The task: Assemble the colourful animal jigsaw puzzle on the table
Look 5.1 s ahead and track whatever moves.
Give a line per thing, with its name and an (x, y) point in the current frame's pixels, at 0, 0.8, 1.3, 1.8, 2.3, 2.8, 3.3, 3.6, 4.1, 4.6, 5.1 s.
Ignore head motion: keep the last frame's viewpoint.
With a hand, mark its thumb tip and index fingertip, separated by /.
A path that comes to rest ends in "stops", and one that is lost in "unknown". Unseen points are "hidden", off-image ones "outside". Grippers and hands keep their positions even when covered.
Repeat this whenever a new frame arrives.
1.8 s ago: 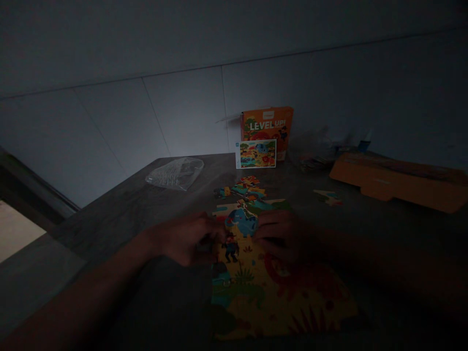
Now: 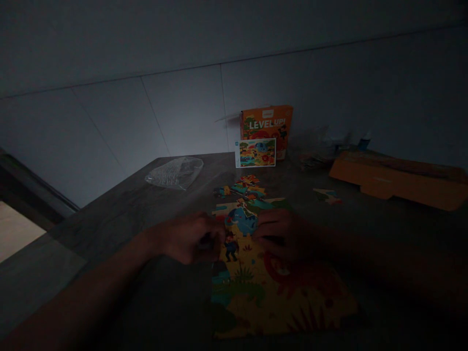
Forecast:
left hand: (215, 257)/(221, 251) (218, 259)/(234, 252) (219, 259)/(236, 253) (220, 257)/(238, 255) (223, 254)/(237, 256) (222, 259)/(239, 261) (221, 263)/(235, 273) (221, 266)/(237, 276) (222, 269)/(239, 281) (214, 247)/(228, 249) (215, 236)/(219, 233)
right hand: (259, 238)/(261, 247) (259, 239)/(260, 247) (260, 239)/(260, 247) (259, 239)/(261, 248) (258, 239)/(256, 245) (258, 240)/(253, 244) (258, 240)/(256, 247) (260, 250)/(251, 255) (268, 258)/(260, 269) (267, 257)/(257, 269) (266, 256)/(254, 266)

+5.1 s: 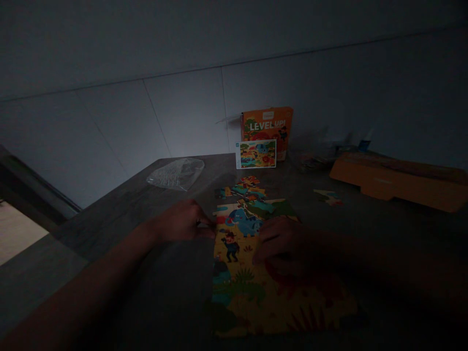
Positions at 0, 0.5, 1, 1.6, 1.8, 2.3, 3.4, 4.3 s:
assembled animal jigsaw section: (268, 271) (270, 272) (277, 276) stops
left hand: (216, 236)/(220, 233) (217, 236)/(217, 245) (221, 236)/(218, 246) (221, 236)/(218, 244) (220, 237)/(218, 244) (220, 234)/(215, 242) (230, 224)/(218, 229) (248, 222)/(254, 201)
right hand: (266, 256)/(254, 266) (274, 265)/(261, 273) (280, 268)/(272, 279) (280, 265)/(278, 276) (280, 264)/(278, 274) (278, 259)/(279, 265) (272, 237)/(273, 241) (268, 208)/(260, 191)

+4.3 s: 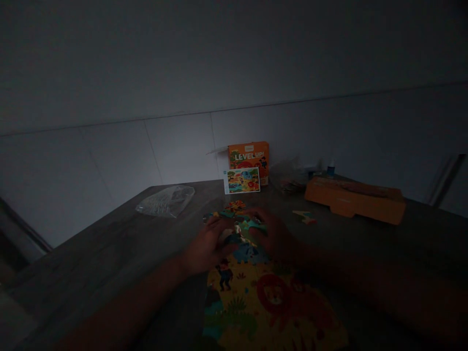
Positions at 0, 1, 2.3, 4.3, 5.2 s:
green and cream jigsaw piece: (246, 229) (227, 233) (234, 235) (233, 230) (203, 236)
left hand: (234, 245)/(239, 223) (223, 223)/(227, 223) (234, 247)/(223, 261) (214, 225)/(214, 209) (204, 228)/(205, 230)
right hand: (252, 230)/(244, 214) (251, 220)/(244, 209) (243, 232)/(242, 230) (241, 228)/(242, 229) (245, 231)/(242, 222)

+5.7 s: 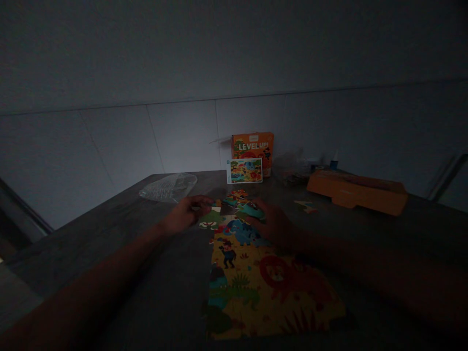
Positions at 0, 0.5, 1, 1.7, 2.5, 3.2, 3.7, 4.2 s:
green and cream jigsaw piece: (211, 218) (223, 223) hidden hidden hidden (226, 236) (222, 238) (222, 243)
teal and green jigsaw piece: (252, 211) (239, 226) (240, 242) (240, 242) (240, 242) (241, 245) (242, 246) (245, 257)
left hand: (213, 209)/(213, 207) (225, 227)/(232, 225) (222, 223)/(225, 221) (219, 218)/(218, 214) (229, 234)/(233, 231) (228, 252)/(233, 233) (231, 252)/(234, 245) (232, 262)/(242, 244)
right hand: (246, 217)/(245, 205) (244, 226)/(236, 216) (246, 225)/(245, 228) (246, 220)/(243, 206) (249, 224)/(243, 219) (249, 220)/(248, 214) stops

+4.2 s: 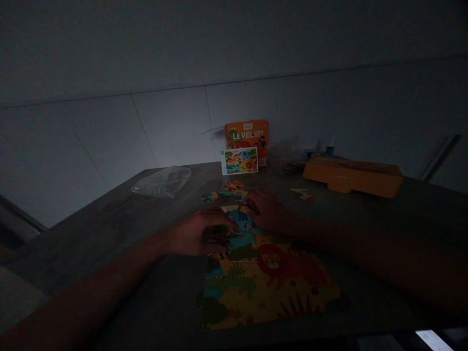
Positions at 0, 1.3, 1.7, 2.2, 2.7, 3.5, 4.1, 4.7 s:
green and cream jigsaw piece: (217, 234) (221, 226) (223, 225) (215, 225) hidden hidden (220, 223) (200, 210)
teal and green jigsaw piece: (241, 247) (251, 252) stops
orange patterned jigsaw piece: (241, 197) (247, 198) (246, 200) (234, 211) (226, 225) hidden hidden hidden
left hand: (228, 252)/(238, 234) (226, 238)/(228, 225) (226, 236)/(230, 219) (228, 223)/(228, 218) (223, 219)/(229, 223) (223, 241)/(220, 226) (220, 233)/(217, 217) (198, 202)/(198, 203)
right hand: (248, 210)/(245, 205) (251, 205)/(242, 189) (248, 205)/(239, 193) (241, 211)/(243, 214) (241, 235)/(235, 231) (246, 264)/(234, 248) (245, 230)/(237, 230) (245, 228)/(236, 228)

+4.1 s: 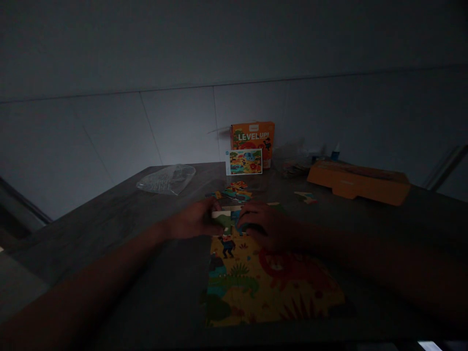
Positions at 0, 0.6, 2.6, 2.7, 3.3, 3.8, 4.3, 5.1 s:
green and cream jigsaw piece: (223, 222) (203, 208) hidden hidden hidden hidden hidden hidden
teal and green jigsaw piece: (253, 253) (253, 253) (253, 253) (253, 253) (253, 253) (243, 240) (234, 228) (233, 228)
cream and blue jigsaw piece: (305, 197) (305, 197) hidden hidden (280, 182) (247, 214) (232, 214) hidden
cream, teal and red jigsaw piece: hidden hidden (217, 213) (217, 213) (220, 214) (222, 215) (212, 221) (209, 213)
left hand: (224, 232)/(220, 217) (201, 201)/(201, 202) (213, 205)/(212, 200) (215, 207)/(216, 201) (224, 240)/(236, 225) (236, 214)/(239, 206) (207, 216)/(218, 212) (212, 208)/(203, 205)
right hand: (248, 231)/(240, 230) (248, 229)/(239, 228) (277, 199)/(283, 205) (273, 200)/(279, 203) (270, 186)/(271, 187) (248, 225)/(240, 201) (250, 232)/(239, 225) unknown

